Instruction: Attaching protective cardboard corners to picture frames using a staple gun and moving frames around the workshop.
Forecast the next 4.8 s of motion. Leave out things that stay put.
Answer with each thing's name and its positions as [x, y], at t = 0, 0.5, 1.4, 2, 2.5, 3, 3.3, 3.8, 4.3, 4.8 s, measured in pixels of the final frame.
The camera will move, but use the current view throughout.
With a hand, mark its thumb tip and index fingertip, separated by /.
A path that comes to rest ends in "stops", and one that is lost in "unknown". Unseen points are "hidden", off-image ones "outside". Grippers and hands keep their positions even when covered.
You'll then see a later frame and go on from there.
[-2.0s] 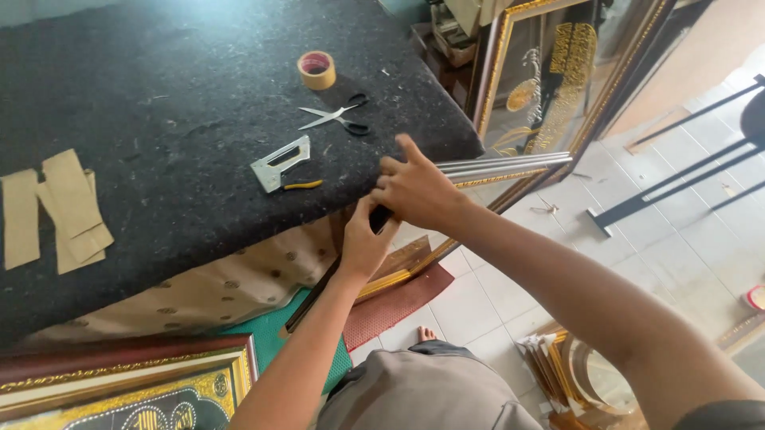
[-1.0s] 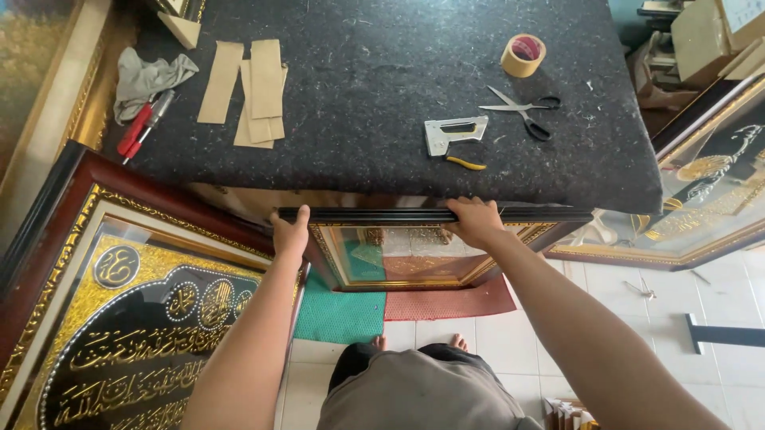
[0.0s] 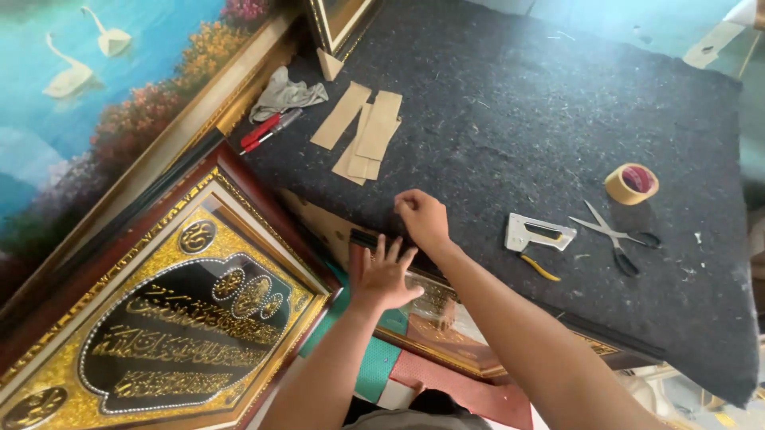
dark picture frame with gold trim: [457, 320] [493, 307] [469, 325] [513, 358] [544, 379] [559, 388] [562, 391] [546, 385] [565, 413] [548, 403]
brown cardboard strip: [380, 125] [379, 122] [649, 354] [612, 388] [635, 404] [645, 393] [642, 394] [641, 391] [621, 400] [627, 410]
left hand: [424, 289]/[415, 252] [394, 292]/[405, 259] [544, 351]/[539, 306] [568, 364]/[581, 349] [629, 417]/[619, 376] [667, 427]/[641, 380] [669, 422]/[633, 369] [658, 415]/[617, 359] outside/[640, 393] outside/[621, 399]
right hand: [397, 203]/[395, 198] [375, 152]/[383, 157] [662, 407]/[678, 402] outside/[669, 427] outside outside outside outside outside/[640, 412] outside/[661, 405]

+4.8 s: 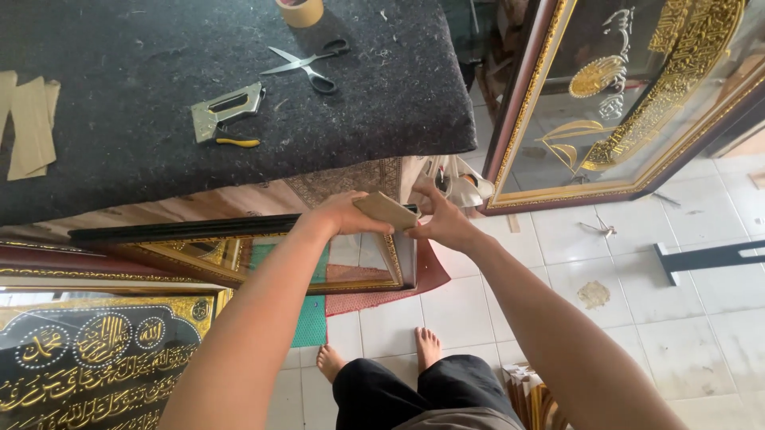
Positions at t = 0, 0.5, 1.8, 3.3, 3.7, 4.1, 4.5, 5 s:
dark picture frame with gold trim: [269, 253] [246, 245] [236, 291] [285, 354] [281, 350] [263, 313] [274, 263] [273, 234]
brown cardboard strip: [387, 211] [382, 203] [383, 289] [410, 384] [409, 387] [408, 314] [386, 235] [386, 201]
silver staple gun with yellow handle: [227, 113] [227, 113] [445, 256] [441, 333] [446, 304] [429, 245] [387, 125] [372, 74]
left hand: [402, 233]/[374, 205] [392, 220]/[372, 202] [404, 304]/[395, 279] [398, 392]/[403, 352] [390, 405]/[389, 361] [401, 326]/[390, 299] [379, 233]/[375, 231] [371, 184]/[356, 219]
right hand: [409, 238]/[415, 187] [361, 140]/[356, 126] [437, 230]/[439, 251] [416, 316]/[434, 336] [414, 297]/[444, 305] [437, 263]/[427, 253] [391, 150]/[387, 114] [397, 161]/[390, 162]

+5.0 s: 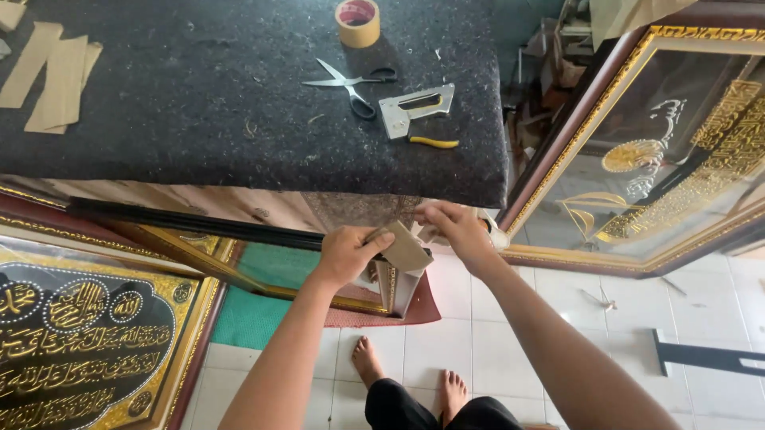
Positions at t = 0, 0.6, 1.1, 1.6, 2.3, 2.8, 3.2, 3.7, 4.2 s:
dark picture frame with gold trim: [281, 257] [283, 265] [276, 271] [265, 281] [271, 282] [270, 276] [228, 295] [239, 356] [236, 360]
brown cardboard strip: [404, 247] [405, 244] [405, 256] [401, 280] [407, 287] [414, 279] [396, 331] outside outside
silver staple gun with yellow handle: [416, 112] [416, 112] [416, 112] [416, 112] [416, 112] [422, 124] [419, 289] [420, 392] [419, 389]
left hand: [393, 227]/[369, 259] [397, 222]/[373, 251] [402, 241]/[385, 260] [393, 257]/[380, 267] [389, 307]/[390, 286] [390, 279]/[395, 271] [373, 341]/[377, 326] outside/[373, 424] outside/[367, 423]
right hand: [424, 208]/[416, 206] [439, 245]/[419, 248] [437, 255]/[425, 269] [397, 299]/[403, 273] [396, 279]/[410, 270] [420, 159]/[415, 121] [433, 284]/[421, 287] [400, 357]/[413, 377] [415, 379]/[411, 379]

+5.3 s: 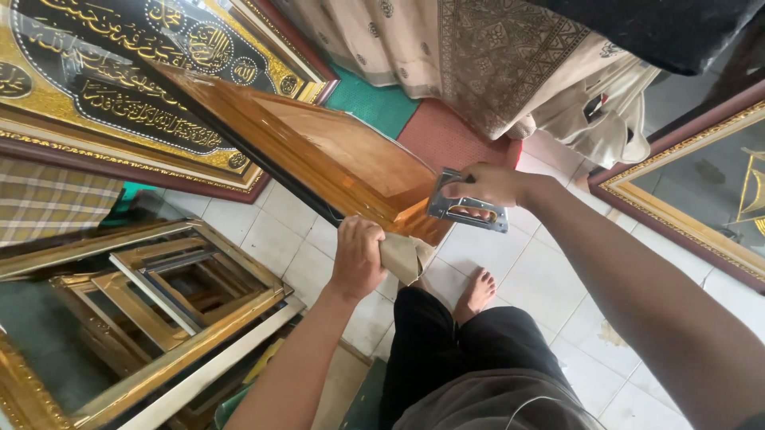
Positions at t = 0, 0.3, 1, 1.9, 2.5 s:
dark picture frame with gold trim: [317, 152] [323, 123] [393, 65] [391, 40] [391, 40]
brown cardboard strip: [406, 257] [435, 219] [541, 74] [570, 40] [570, 40]
silver staple gun with yellow handle: [466, 204] [478, 143] outside outside outside
left hand: [381, 246]/[387, 238] [409, 205]/[421, 196] [496, 71]/[527, 35] outside outside
right hand: [445, 194]/[465, 210] [482, 170]/[474, 146] [545, 17]/outside outside outside

